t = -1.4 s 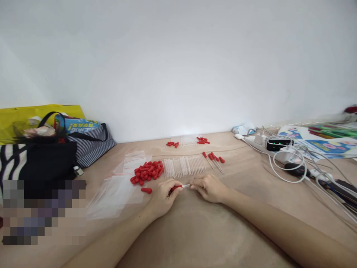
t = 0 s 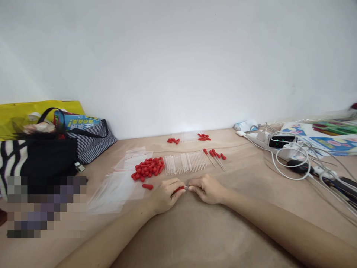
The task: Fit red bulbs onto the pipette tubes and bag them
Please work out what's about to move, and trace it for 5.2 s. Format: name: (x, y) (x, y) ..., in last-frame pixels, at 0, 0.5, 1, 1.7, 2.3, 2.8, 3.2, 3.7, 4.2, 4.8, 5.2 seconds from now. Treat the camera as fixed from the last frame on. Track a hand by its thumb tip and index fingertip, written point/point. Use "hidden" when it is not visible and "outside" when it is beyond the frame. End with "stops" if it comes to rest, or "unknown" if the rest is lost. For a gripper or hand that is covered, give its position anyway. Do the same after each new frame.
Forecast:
red rubber bulb: (179, 189) (179, 186) (204, 148) (207, 152) stops
clear pipette tube: (189, 187) (188, 185) (210, 157) (213, 161) stops
red rubber bulb: (223, 156) (223, 156) (223, 156) (223, 156) (193, 158) (179, 181) (180, 182) (178, 180) (178, 178) (177, 182) (178, 187)
clear pipette tube: hidden hidden hidden hidden hidden hidden hidden (205, 160) (189, 177) (188, 181) (188, 185)
left hand: (184, 189)/(186, 192) (182, 187)/(185, 189) (180, 184)/(184, 173) (181, 187)/(185, 186) (180, 183)/(181, 168) (182, 182)/(184, 182) (182, 184)/(184, 185) (181, 182)/(184, 182) (178, 180)/(184, 177) (181, 182)/(183, 185) (183, 188)/(183, 191)

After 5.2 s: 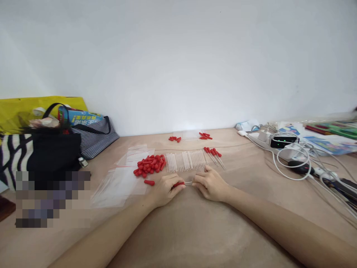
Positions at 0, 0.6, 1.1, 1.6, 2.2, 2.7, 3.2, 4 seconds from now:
red rubber bulb: (179, 184) (179, 185) (180, 182) (212, 147) (213, 151) (213, 151) (213, 151) hidden
clear pipette tube: (189, 182) (189, 184) (188, 183) (217, 156) (220, 160) hidden hidden hidden
red rubber bulb: (219, 155) (219, 155) (219, 155) (219, 155) (219, 155) (220, 152) (180, 169) (177, 175)
left hand: (184, 185)/(184, 188) (184, 186)/(183, 189) (184, 183)/(185, 186) (180, 180)/(184, 172) (181, 181)/(184, 180) (181, 182)/(184, 180) (182, 170)/(183, 174) (179, 177)/(182, 177)
right hand: (195, 184)/(197, 187) (190, 185)/(194, 189) (190, 185)/(191, 187) (215, 155)/(215, 156) (219, 151)/(223, 154) (219, 150)/(222, 160) (182, 171)/(185, 179) (206, 155)/(207, 155)

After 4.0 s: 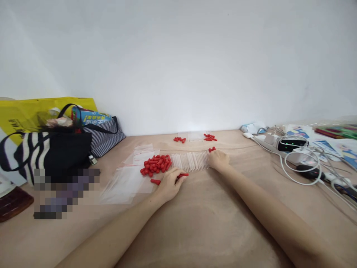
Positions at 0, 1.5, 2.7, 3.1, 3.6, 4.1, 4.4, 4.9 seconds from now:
red rubber bulb: (184, 175) (185, 178) (186, 182) (202, 151) (218, 152) hidden hidden hidden
clear pipette tube: (210, 161) (193, 178) (194, 181) (210, 158) (223, 160) hidden hidden hidden
left hand: (185, 177)/(188, 177) (187, 179)/(189, 182) (189, 183)/(191, 188) (183, 178)/(186, 165) (185, 182)/(188, 181) (183, 179)/(182, 181) (175, 178)/(171, 175) (160, 181)/(158, 183)
right hand: (211, 156)/(212, 156) (200, 179)/(199, 183) (197, 183)/(197, 185) (212, 162)/(211, 164) (223, 155)/(224, 156) (218, 158)/(217, 157) (210, 158)/(210, 158) (210, 159)/(208, 155)

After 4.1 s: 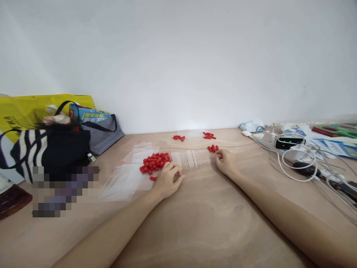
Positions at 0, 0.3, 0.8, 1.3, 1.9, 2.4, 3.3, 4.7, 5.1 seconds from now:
red rubber bulb: (153, 178) (154, 177) (155, 176) (177, 178) (187, 171) (183, 173) (183, 180) (209, 147) hidden
clear pipette tube: hidden hidden (206, 159) (197, 165) (194, 170) (194, 173) (194, 179) (213, 155) hidden
left hand: (183, 176)/(181, 178) (175, 176)/(170, 173) (159, 179)/(158, 180) (184, 180)/(182, 180) (188, 169)/(189, 174) (189, 173)/(189, 175) (189, 182)/(190, 184) (183, 179)/(185, 173) (184, 179)/(186, 177)
right hand: (217, 156)/(216, 155) (209, 156)/(209, 156) (209, 157)/(207, 153) (204, 168)/(201, 169) (201, 174)/(196, 174) (200, 176)/(196, 176) (198, 180)/(195, 182) (212, 155)/(212, 155) (212, 157)/(210, 156)

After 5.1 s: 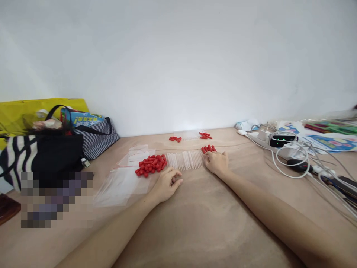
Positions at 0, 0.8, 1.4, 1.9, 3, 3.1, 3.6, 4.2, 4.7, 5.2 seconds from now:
red rubber bulb: hidden hidden (176, 176) (178, 177) (178, 181) (178, 182) (179, 183) (179, 183) (185, 168) (208, 148)
clear pipette tube: hidden hidden (199, 159) (191, 172) (190, 179) (189, 180) (189, 181) (189, 181) (194, 170) (212, 156)
left hand: (180, 180)/(182, 179) (163, 165)/(159, 162) (177, 177)/(178, 178) (182, 180)/(183, 181) (183, 182)/(184, 184) (183, 182)/(184, 185) (185, 183)/(184, 187) (185, 184)/(184, 187) (181, 178)/(181, 170) (181, 181)/(180, 183)
right hand: (208, 157)/(206, 156) (206, 157)/(207, 160) (208, 166)/(201, 161) (200, 174)/(196, 175) (198, 179)/(195, 181) (199, 178)/(194, 181) (196, 181)/(194, 183) (192, 181)/(192, 185) (199, 170)/(200, 173) (206, 153)/(208, 155)

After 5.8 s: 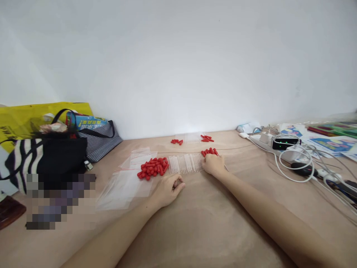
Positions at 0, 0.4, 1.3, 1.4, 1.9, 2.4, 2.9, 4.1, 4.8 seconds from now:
red rubber bulb: hidden hidden (170, 172) (175, 175) (179, 180) (178, 181) (179, 186) (181, 188) (209, 148)
clear pipette tube: hidden hidden (203, 169) (200, 171) (191, 178) (189, 181) (190, 184) (190, 187) (213, 157)
left hand: (183, 185)/(182, 186) (175, 176)/(175, 175) (172, 172)/(172, 172) (177, 176)/(176, 176) (183, 181)/(183, 182) (183, 183)/(185, 185) (186, 188)/(186, 189) (187, 189)/(187, 191) (183, 186)/(184, 184)
right hand: (205, 160)/(205, 161) (206, 162)/(203, 161) (207, 173)/(204, 173) (207, 176)/(201, 173) (198, 182)/(192, 182) (197, 185)/(191, 184) (199, 186)/(196, 188) (194, 188)/(191, 190) (214, 158)/(213, 156)

